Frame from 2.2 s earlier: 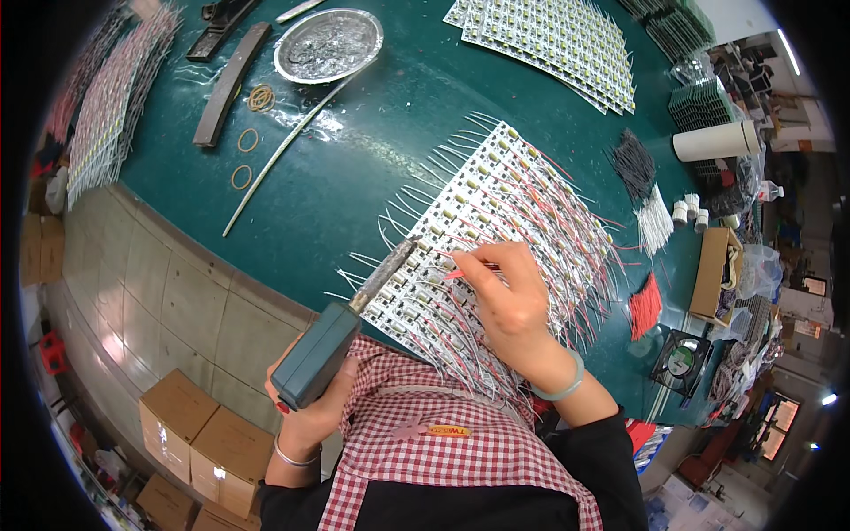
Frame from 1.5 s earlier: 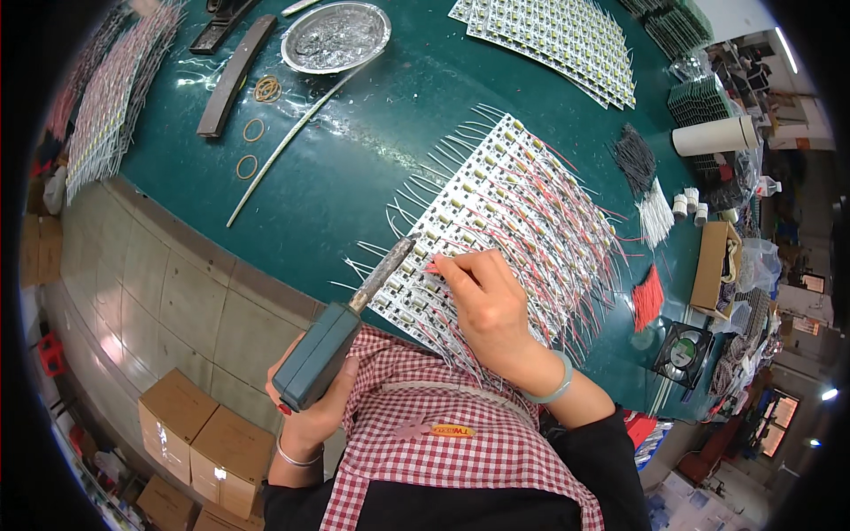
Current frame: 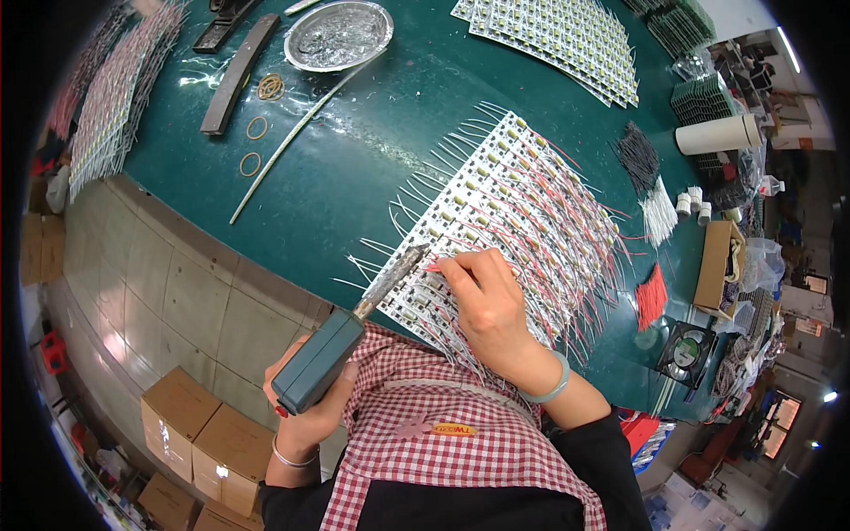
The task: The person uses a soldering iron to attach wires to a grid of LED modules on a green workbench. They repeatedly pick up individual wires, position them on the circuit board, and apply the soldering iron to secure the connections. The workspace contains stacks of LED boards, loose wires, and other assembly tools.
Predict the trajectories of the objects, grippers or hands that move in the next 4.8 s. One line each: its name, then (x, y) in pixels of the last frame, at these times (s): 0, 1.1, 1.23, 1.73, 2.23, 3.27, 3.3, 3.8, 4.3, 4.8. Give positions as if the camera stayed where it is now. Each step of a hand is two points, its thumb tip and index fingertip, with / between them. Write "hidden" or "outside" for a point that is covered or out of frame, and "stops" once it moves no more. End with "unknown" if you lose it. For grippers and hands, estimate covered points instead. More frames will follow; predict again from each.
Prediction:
dark green soldering gun: (331, 346) (337, 356) (337, 355) (330, 356) (334, 357) (302, 338) (306, 345) (331, 347) (299, 340) (225, 98)
small bunch of red wires: (434, 268) (422, 281) stops
left hand: (350, 370)/(337, 348) (349, 375)/(334, 360) (347, 373)/(334, 364) (343, 374)/(331, 361) (342, 372)/(328, 363) (318, 363)/(302, 334) (323, 370)/(310, 347) (342, 370)/(333, 354) (314, 358)/(301, 345) (251, 135)/(236, 132)
right hand: (458, 285)/(445, 262) (445, 302)/(434, 274) stops

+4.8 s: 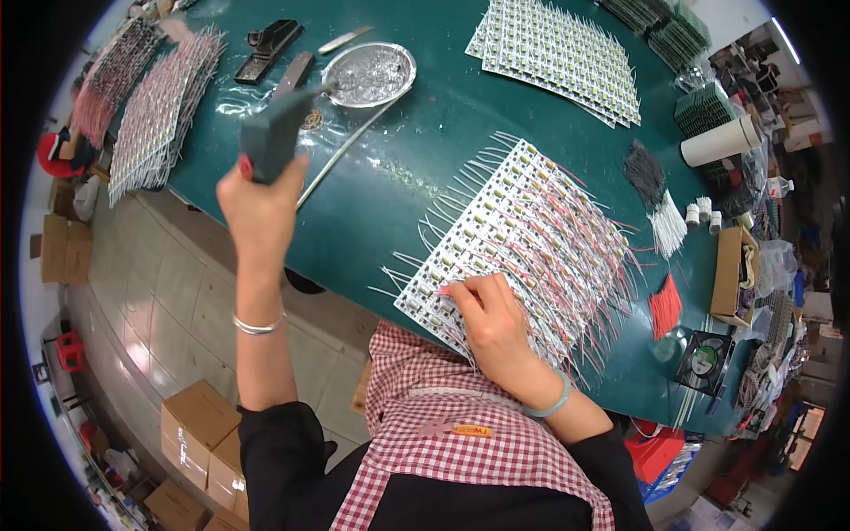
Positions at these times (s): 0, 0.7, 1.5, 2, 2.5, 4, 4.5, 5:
dark green soldering gun: (279, 126) (337, 346) (359, 367) (355, 365) (345, 368) (341, 369) (337, 380) (350, 379)
small bunch of red wires: (445, 291) (449, 308) (438, 301) (436, 301) (437, 301) (446, 307) (429, 318) (425, 314)
left hand: (301, 159)/(288, 156) (360, 378)/(339, 339) (371, 388)/(363, 373) (364, 384)/(357, 369) (359, 388)/(348, 370) (356, 388)/(342, 365) (352, 398)/(340, 377) (360, 398)/(352, 385)
right hand: (466, 308)/(455, 285) (470, 327)/(462, 305) (456, 313)/(446, 298) (452, 316)/(447, 296) (451, 316)/(446, 296) (460, 324)/(455, 303) (450, 337)/(438, 313) (446, 330)/(434, 309)

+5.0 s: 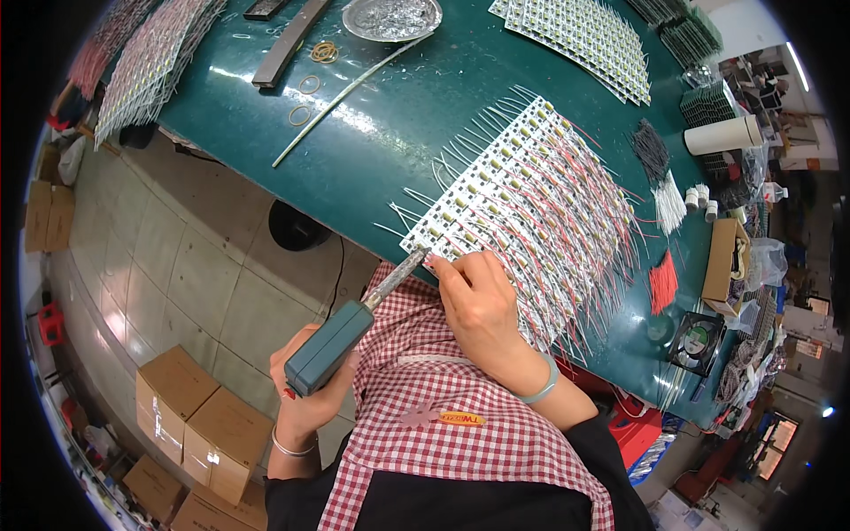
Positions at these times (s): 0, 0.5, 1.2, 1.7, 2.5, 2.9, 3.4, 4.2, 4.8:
dark green soldering gun: (341, 335) (346, 328) (313, 322) (302, 278) (323, 195) (334, 181) (362, 141) (390, 127) (410, 126)
small bunch of red wires: (429, 263) (429, 263) (430, 263) (660, 278) hidden hidden hidden hidden hidden
small bunch of white wires: hidden hidden hidden hidden (657, 198) (668, 200) (637, 155) (649, 190) (592, 184)
left hand: (352, 356)/(344, 341) (351, 349)/(343, 338) (330, 349)/(317, 318) (328, 306)/(313, 278) (343, 235)/(331, 190) (345, 212)/(341, 181) (395, 180)/(370, 138) (421, 170)/(401, 125) (430, 172)/(419, 120)
right hand: (450, 282)/(440, 257) (445, 279)/(441, 257) (446, 283)/(444, 260) (649, 288)/(651, 280) (659, 205)/(660, 205) (670, 209)/(670, 202) (647, 175)/(645, 166) (658, 200)/(652, 192) (609, 191)/(609, 185)

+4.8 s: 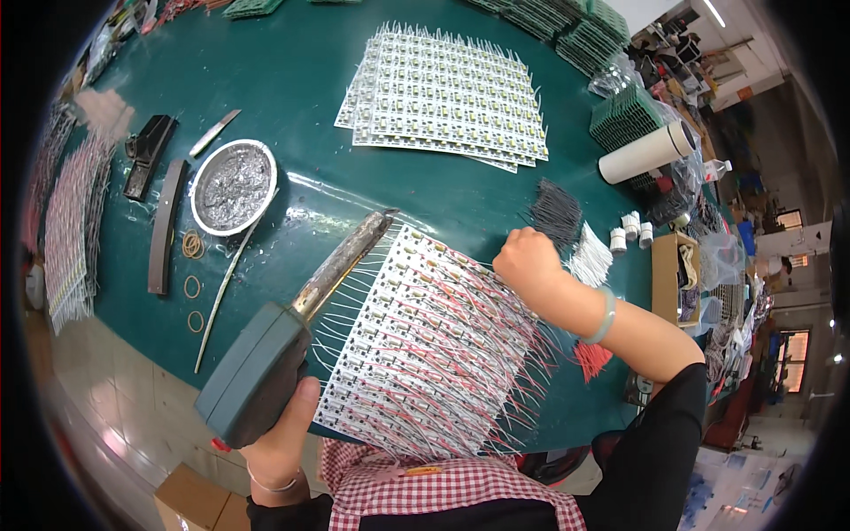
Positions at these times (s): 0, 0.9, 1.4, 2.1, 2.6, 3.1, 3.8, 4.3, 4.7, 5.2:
dark green soldering gun: (270, 352) (356, 309) (366, 307) (349, 308) (342, 325) (355, 323) (342, 330) (333, 339) (340, 342) (349, 343)
small bunch of white wires: (498, 267) (432, 247) (430, 249) (430, 249) (430, 264) (422, 263) (424, 264) (435, 278) (416, 279) (416, 278)
left hand: (301, 385)/(274, 346) (367, 334)/(357, 323) (372, 331)/(362, 327) (365, 337)/(352, 322) (356, 351)/(344, 334) (362, 349)/(350, 348) (354, 358)/(345, 340) (348, 364)/(335, 349) (352, 370)/(342, 354) (355, 364)/(343, 364)
right hand: (517, 269)/(517, 261) (447, 270)/(436, 245) (447, 270)/(435, 245) (446, 268)/(436, 245) (444, 286)/(434, 258) (438, 284)/(429, 258) (439, 285)/(427, 259) (454, 299)/(441, 271) (433, 298)/(420, 274) (432, 300)/(419, 274)

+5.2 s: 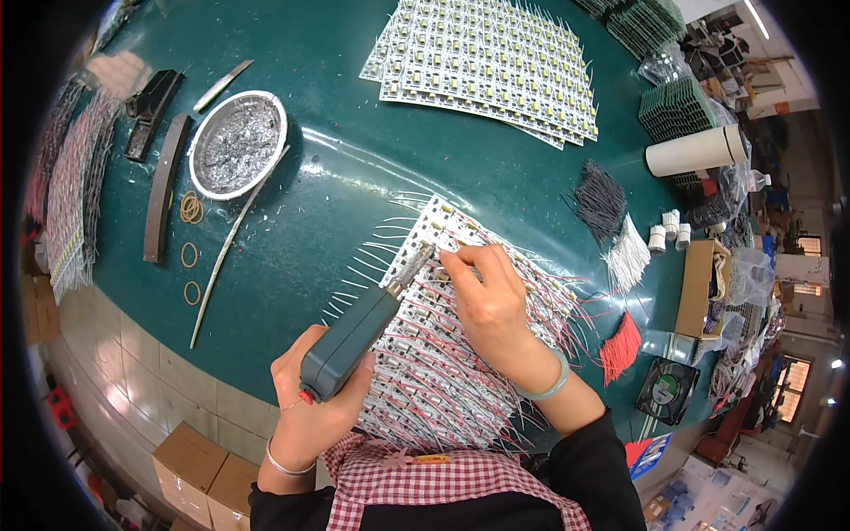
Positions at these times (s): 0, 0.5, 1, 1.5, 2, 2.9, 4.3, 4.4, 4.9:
dark green soldering gun: (361, 328) (345, 334) (337, 335) (333, 344) (347, 346) (329, 353) (341, 361) (327, 366) (309, 367)
small bunch of white wires: (444, 258) (442, 257) (484, 274) (434, 274) (433, 273) (438, 276) (429, 292) (428, 293) (449, 306)
left hand: (367, 353)/(353, 352) (358, 361)/(350, 347) (353, 364)/(340, 345) (350, 374)/(336, 352) (354, 372)/(342, 364) (346, 381)/(330, 361) (347, 389)/(336, 380) (346, 391)/(331, 376) (332, 395)/(316, 378)
right hand: (459, 283)/(448, 253) (458, 281)/(447, 254) (502, 301)/(490, 270) (453, 298)/(440, 272) (449, 290)/(437, 271) (455, 300)/(445, 274) (442, 307)/(432, 291) (445, 310)/(434, 289) (465, 327)/(454, 304)

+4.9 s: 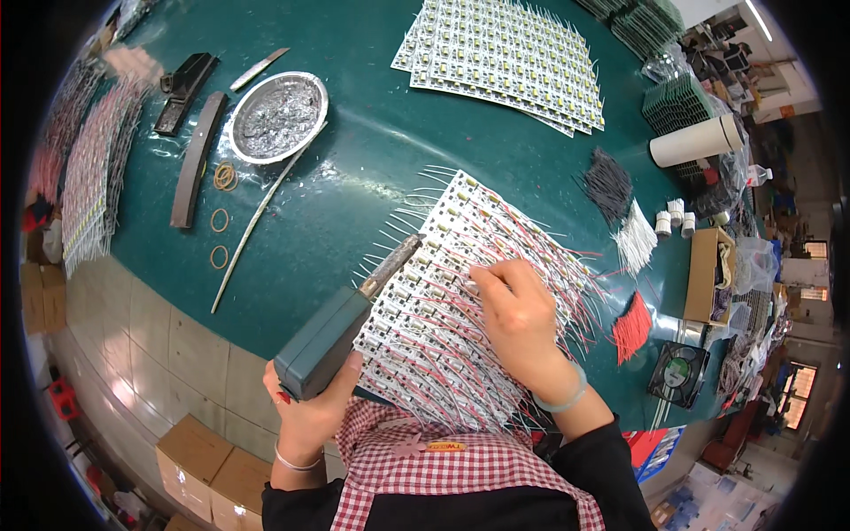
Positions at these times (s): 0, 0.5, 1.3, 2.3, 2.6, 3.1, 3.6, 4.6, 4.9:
dark green soldering gun: (335, 328) (338, 338) (350, 341) (345, 343) (342, 343) (330, 347) (337, 356) (327, 361) (320, 362)
small bunch of white wires: (473, 272) (443, 274) (442, 273) (442, 273) (443, 273) (452, 301) (431, 290) (432, 289) (478, 325)
left hand: (356, 357)/(341, 340) (353, 368)/(336, 351) (362, 366)/(350, 352) (361, 371)/(347, 356) (359, 374)/(339, 354) (350, 377)/(335, 361) (350, 381)/(337, 364) (345, 390)/(328, 368) (339, 389)/(323, 371)
right hand: (488, 294)/(478, 269) (457, 296)/(447, 272) (456, 294)/(446, 270) (453, 293)/(447, 270) (455, 291)/(447, 270) (475, 330)/(460, 299) (446, 308)/(436, 287) (448, 308)/(438, 287) (498, 348)/(485, 318)

